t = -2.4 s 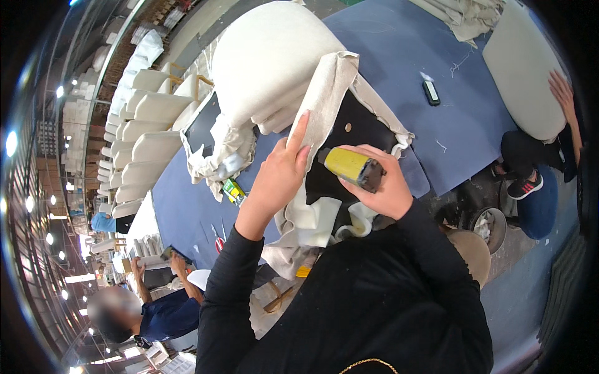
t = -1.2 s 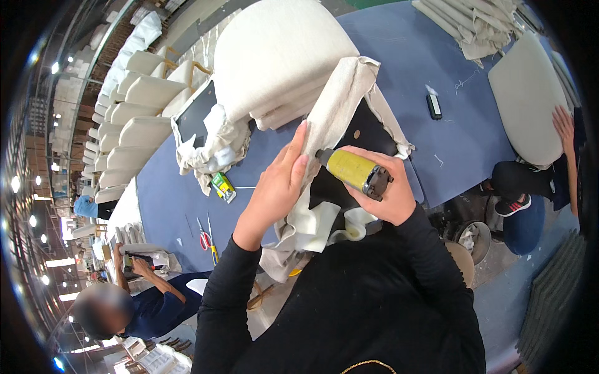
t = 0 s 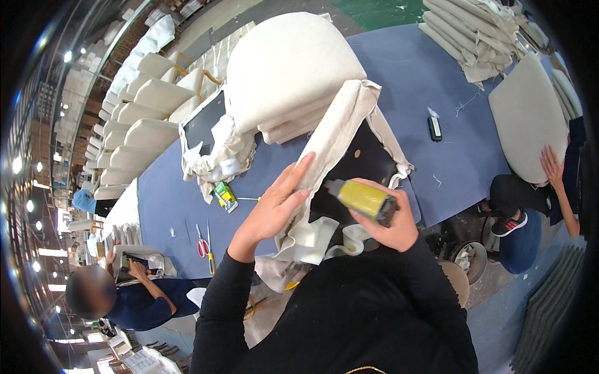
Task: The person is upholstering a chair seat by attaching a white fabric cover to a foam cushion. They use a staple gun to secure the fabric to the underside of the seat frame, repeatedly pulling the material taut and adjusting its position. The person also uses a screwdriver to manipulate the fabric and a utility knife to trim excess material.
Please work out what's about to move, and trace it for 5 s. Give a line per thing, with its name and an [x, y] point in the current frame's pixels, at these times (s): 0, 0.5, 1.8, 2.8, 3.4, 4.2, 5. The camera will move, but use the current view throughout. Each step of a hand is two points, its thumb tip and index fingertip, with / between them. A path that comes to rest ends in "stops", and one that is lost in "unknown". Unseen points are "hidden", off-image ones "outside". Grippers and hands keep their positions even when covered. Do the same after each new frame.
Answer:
chair seat with loose white fabric cover: [335, 173] [347, 174] [390, 154] [342, 186] [382, 216] [359, 222] [375, 185]
yellow pneumatic staple gun: [365, 200] [402, 221] [419, 204] [464, 223] [444, 179] [444, 179] hidden
left hand: [309, 201]/[309, 154] [319, 191]/[314, 152] [336, 221]/[342, 185] [276, 209]/[269, 176] [315, 231]/[326, 205] [296, 212]/[314, 190] [285, 189]/[274, 180]
right hand: [357, 215]/[355, 183] [395, 232]/[398, 208] [401, 227]/[392, 200] [448, 228]/[447, 208] [456, 150]/[450, 135] unknown

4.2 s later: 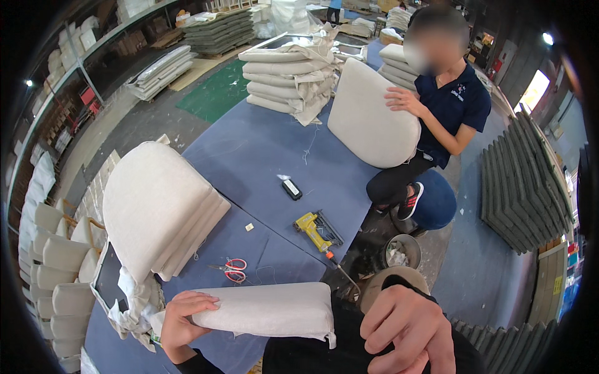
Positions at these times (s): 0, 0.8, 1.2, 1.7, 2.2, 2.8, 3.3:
chair seat with loose white fabric cover: [267, 310] [257, 278] [263, 265] [254, 266] [248, 271] stops
yellow-handled screwdriver: [189, 330] [189, 330] [195, 341] [229, 317] [253, 283] [252, 283] [244, 277]
left hand: [215, 330]/[215, 308] [206, 310]/[192, 306] [208, 338]/[192, 339] [251, 317]/[243, 305] [264, 293]/[263, 285] [252, 293]/[261, 284] [240, 287]/[247, 281]
right hand: [385, 372]/outside [272, 267]/[277, 236] [272, 235]/[283, 210] [267, 236]/[284, 213] [257, 247]/[267, 224] stops

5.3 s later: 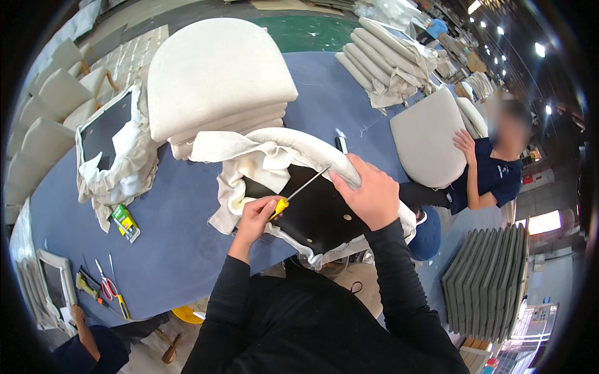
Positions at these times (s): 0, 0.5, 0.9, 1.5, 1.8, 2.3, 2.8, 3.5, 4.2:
chair seat with loose white fabric cover: [304, 194] [275, 197] [276, 202] [276, 208] [268, 220] [269, 215] [268, 207] [261, 212] [269, 218]
yellow-handled screwdriver: [290, 197] [306, 214] [209, 286] [210, 243] stops
gray smartphone: hidden hidden hidden hidden hidden [246, 359] [172, 196] stops
left hand: [279, 203]/[284, 200] [279, 233]/[295, 239] [215, 281]/[217, 284] [231, 308]/[230, 309] [267, 341]/[269, 335] [242, 355]/[242, 353] [173, 209]/[174, 206] [175, 215]/[166, 210] [191, 216]/[170, 208]
right hand: [335, 175]/[350, 157] [326, 181]/[334, 156] [320, 163]/[324, 139] [329, 185]/[328, 154] [321, 209]/[322, 176] [322, 203]/[323, 171] [333, 194]/[330, 162] [346, 208]/[338, 170] [355, 213]/[350, 176]

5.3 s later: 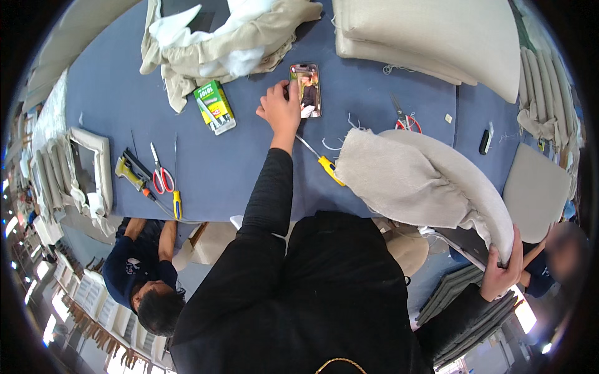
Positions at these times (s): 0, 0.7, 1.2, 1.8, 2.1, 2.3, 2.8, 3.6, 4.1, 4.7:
chair seat with loose white fabric cover: [429, 187] [428, 190] [434, 191] [438, 194] [436, 195] [437, 198] [445, 224] [480, 255] [477, 249] [475, 250]
gray smartphone: [305, 91] [315, 51] [315, 50] [322, 54] [320, 59] [322, 51] [327, 59] stops
left hand: [302, 94]/[284, 86] [326, 80]/[300, 46] [323, 79]/[300, 49] [311, 61]/[284, 51] [320, 82]/[292, 58] [327, 79]/[304, 48] [289, 50]/[286, 47] [288, 161]/[286, 166] [370, 126]/[385, 109] [368, 113]/[389, 106]
right hand: [496, 250]/[516, 227] [489, 253]/[510, 229] [485, 252]/[509, 229] [482, 251]/[509, 231] [481, 252]/[507, 233] [481, 253]/[507, 236] [468, 263]/[496, 251] [453, 276]/[478, 258] [456, 265]/[479, 253] [457, 266]/[472, 256]

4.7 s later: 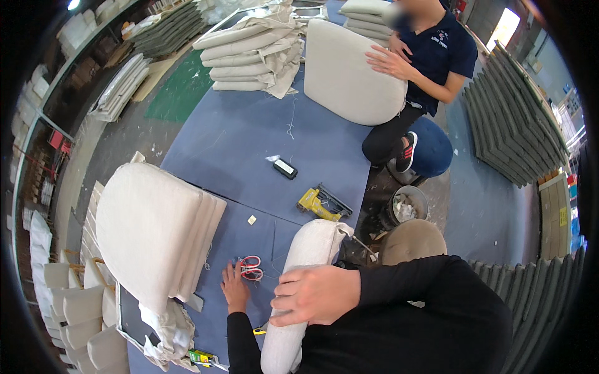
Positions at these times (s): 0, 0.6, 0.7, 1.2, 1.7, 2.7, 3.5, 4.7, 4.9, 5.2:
chair seat with loose white fabric cover: [301, 292] [296, 293] [296, 300] [260, 282] [246, 272] [250, 273] [254, 268] [243, 276] [243, 269] [240, 279]
yellow pneumatic staple gun: [323, 204] [323, 204] [323, 204] [319, 203] [314, 203] [287, 299] [287, 299] [286, 260] [262, 302] [262, 319]
red-handled scissors: [247, 268] [249, 284] [245, 290] hidden hidden hidden hidden hidden hidden hidden
left hand: [241, 282]/[239, 265] [247, 292]/[240, 288] [246, 298]/[243, 295] [252, 329]/[227, 305] [228, 299]/[200, 295] [257, 308]/[216, 296] [258, 307]/[217, 296] [190, 279]/[195, 271] [195, 283]/[190, 268] [213, 294]/[196, 267]
right hand: [304, 320]/[276, 320] [305, 318]/[271, 316] [303, 314]/[272, 312] [258, 273]/[228, 269] [323, 213]/[319, 199] [251, 292]/[239, 297] [257, 294]/[257, 289] [289, 264]/[287, 257] [263, 298]/[257, 284] [259, 302]/[246, 281]

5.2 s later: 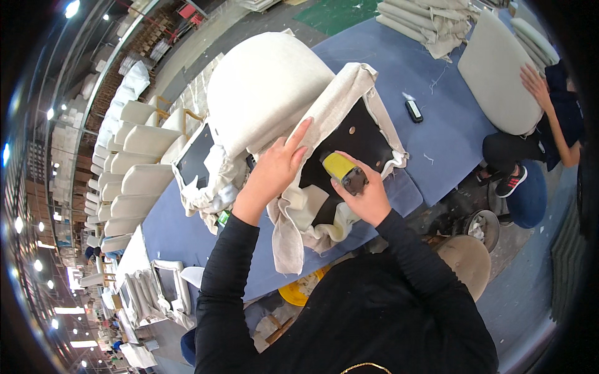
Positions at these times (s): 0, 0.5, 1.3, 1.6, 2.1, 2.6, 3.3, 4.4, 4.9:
chair seat with loose white fabric cover: [332, 154] [337, 158] [337, 161] [348, 218] stops
yellow pneumatic staple gun: [343, 172] [337, 178] [364, 180] [412, 178] [420, 192] [442, 213] [363, 179] [378, 192] [372, 183]
silver strip of staples: hidden hidden hidden hidden hidden [230, 228] [307, 152] [345, 167] hidden
left hand: [302, 150]/[304, 119] [307, 160]/[317, 122] [315, 172]/[311, 132] [353, 197]/[366, 156] [297, 197]/[300, 203] [236, 230]/[234, 233] [275, 179]/[291, 185] [352, 170]/[346, 157] [336, 168]/[324, 173]
right hand: [335, 182]/[339, 155] [334, 188]/[333, 149] [355, 190]/[356, 169] [441, 157]/[415, 135] [452, 160]/[423, 114] [463, 181]/[446, 130] [407, 151]/[366, 132] [415, 163]/[377, 140] [401, 140]/[365, 133]

